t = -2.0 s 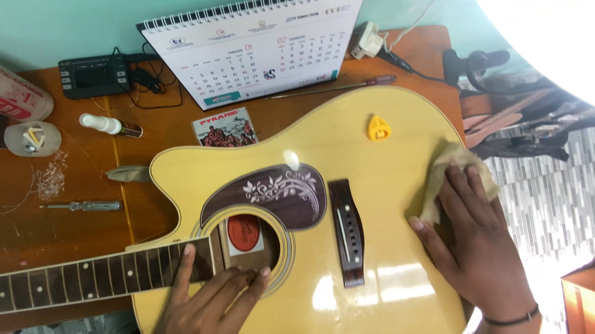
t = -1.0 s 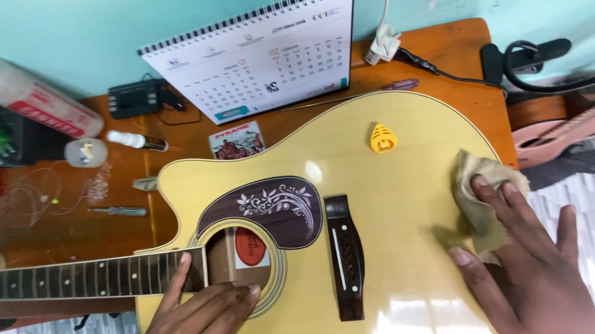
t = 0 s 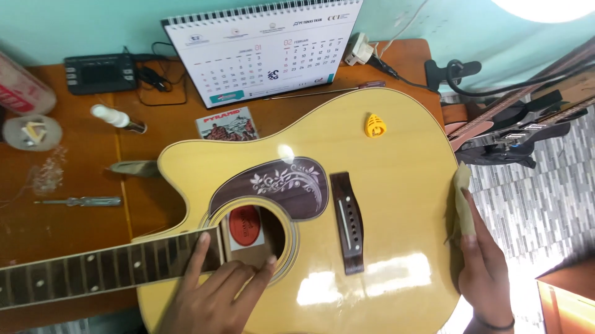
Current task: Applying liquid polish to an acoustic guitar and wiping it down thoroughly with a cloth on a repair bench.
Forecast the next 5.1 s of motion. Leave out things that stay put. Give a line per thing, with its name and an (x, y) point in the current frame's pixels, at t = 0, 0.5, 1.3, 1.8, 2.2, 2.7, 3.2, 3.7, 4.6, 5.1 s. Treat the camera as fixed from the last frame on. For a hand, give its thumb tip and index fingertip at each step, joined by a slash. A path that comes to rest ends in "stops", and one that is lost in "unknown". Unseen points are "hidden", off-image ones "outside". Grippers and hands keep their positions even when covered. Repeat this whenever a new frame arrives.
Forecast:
beige polishing cloth: (462, 204) (481, 208) (327, 138) (390, 158) (386, 179) (310, 139) (378, 310) (371, 312) (377, 290) (359, 297)
left hand: (247, 281)/(270, 260) (260, 279)/(275, 261) outside/(269, 259) outside/(264, 266) outside/(260, 269) outside/(262, 268) outside/(263, 260) outside/(267, 256) outside/(262, 262) outside/(260, 261)
right hand: (470, 232)/(467, 197) (473, 230)/(479, 194) (313, 179)/(333, 121) (363, 191)/(394, 146) (354, 212)/(371, 159) (284, 161)/(316, 113) outside/(375, 294) outside/(354, 293) outside/(360, 262) outside/(339, 276)

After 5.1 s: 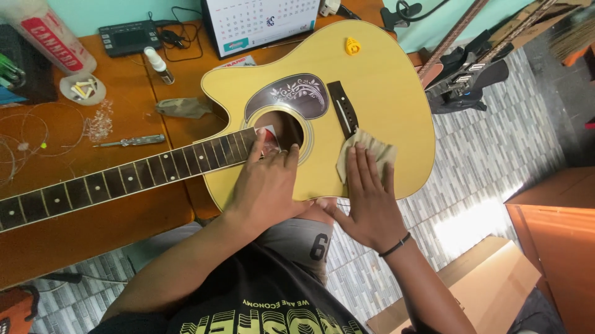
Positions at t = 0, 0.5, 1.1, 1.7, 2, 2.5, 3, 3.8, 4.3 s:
beige polishing cloth: (366, 156) (334, 101) (244, 199) (234, 120) (214, 125) (224, 117) (209, 114) (237, 172) (269, 187)
left hand: (311, 207)/(293, 148) (312, 207)/(295, 148) (179, 152)/(161, 157) (164, 148)/(159, 164) (163, 147)/(158, 164) (165, 146)/(162, 162) (167, 148)/(160, 157) (241, 196)/(229, 180) (268, 200)/(260, 189)
right hand: (317, 204)/(350, 151) (298, 147)/(315, 101) (239, 277)/(227, 223) (226, 156)/(225, 104) (220, 173)/(216, 123) (239, 170)/(235, 117) (220, 165)/(219, 118) (252, 189)/(252, 177) (270, 201)/(271, 197)

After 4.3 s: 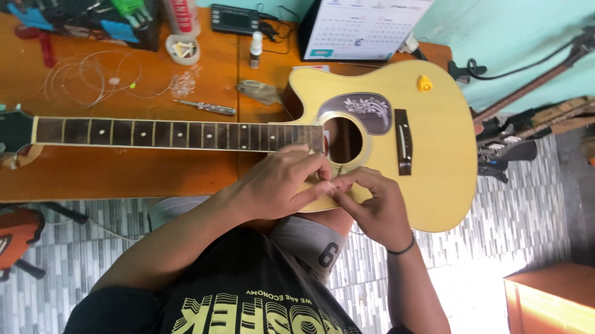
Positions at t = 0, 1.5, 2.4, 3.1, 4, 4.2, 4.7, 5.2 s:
beige polishing cloth: (334, 179) (425, 170) (403, 71) (428, 75) (407, 98) (407, 81) (440, 85) (346, 88)
left hand: (333, 189)/(326, 178) (353, 211)/(383, 152) (358, 214)/(383, 157) (356, 210)/(385, 154) (356, 212)/(385, 156) (357, 212)/(385, 157) (355, 209)/(386, 162) (347, 206)/(357, 166)
right hand: (328, 192)/(332, 189) (386, 195)/(414, 167) (399, 75)/(396, 60) (409, 87)/(421, 66) (387, 117)/(395, 100) (374, 102)/(391, 79) (402, 92)/(432, 80) (338, 120)/(345, 90)

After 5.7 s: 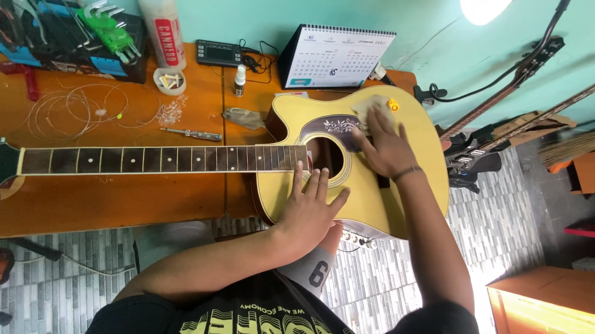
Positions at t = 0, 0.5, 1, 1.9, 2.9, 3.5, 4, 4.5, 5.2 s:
beige polishing cloth: (372, 111) (405, 115) (399, 118) (400, 117) (400, 113) (395, 114) (417, 126) (454, 131) (421, 111)
left hand: (331, 224)/(345, 191) (332, 224)/(345, 190) (330, 225)/(344, 192) (331, 224)/(344, 190) (331, 223)/(343, 190) (332, 222)/(342, 187) (332, 222)/(343, 185) (341, 221)/(354, 179) (339, 222)/(347, 180)
right hand: (350, 131)/(367, 112) (381, 124)/(394, 112) (397, 128)/(406, 118) (385, 126)/(393, 113) (385, 126)/(393, 111) (385, 125)/(392, 111) (406, 142)/(414, 126) (472, 123)/(476, 129) (416, 125)/(415, 113)

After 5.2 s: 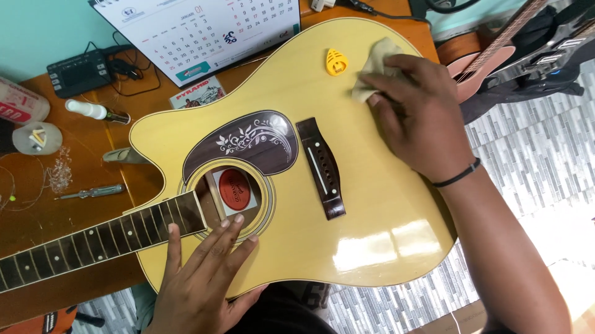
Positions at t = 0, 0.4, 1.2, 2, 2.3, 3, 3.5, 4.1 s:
beige polishing cloth: (378, 68) (382, 70) (340, 56) (342, 100) (374, 178) (255, 256) (257, 142) (234, 253)
left hand: (266, 288)/(254, 238) (266, 286)/(253, 239) (258, 295)/(243, 241) (240, 305)/(234, 251) (241, 302)/(230, 248) (233, 303)/(217, 257) (232, 307)/(213, 259) (202, 321)/(144, 274)
right hand: (376, 98)/(366, 76) (371, 93)/(379, 87) (346, 67)/(352, 72) (352, 146)/(353, 126) (351, 222)/(367, 198) (241, 298)/(246, 246) (239, 194)/(269, 137) (238, 294)/(237, 249)

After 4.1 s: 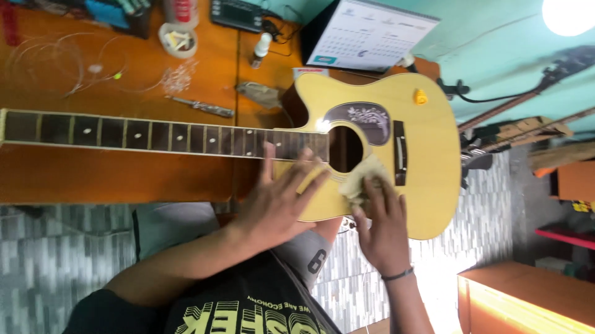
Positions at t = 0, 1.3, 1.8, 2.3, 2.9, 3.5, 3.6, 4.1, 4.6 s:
beige polishing cloth: (364, 181) (356, 114) (314, 102) (328, 99) (306, 157) (317, 229) (315, 232) (316, 219) (313, 185)
left hand: (318, 225)/(328, 169) (250, 160)/(228, 110) (250, 159)/(231, 109) (250, 159)/(230, 110) (251, 161)/(234, 112) (319, 221)/(317, 210) (314, 217)/(312, 211) (327, 216)/(310, 225) (324, 191)/(315, 187)
right hand: (357, 209)/(366, 179) (334, 137)/(360, 108) (307, 131)/(323, 92) (323, 119)/(338, 85) (308, 178)/(302, 165) (342, 198)/(331, 206) (331, 211)/(333, 188) (326, 215)/(330, 216) (309, 201)/(323, 163)

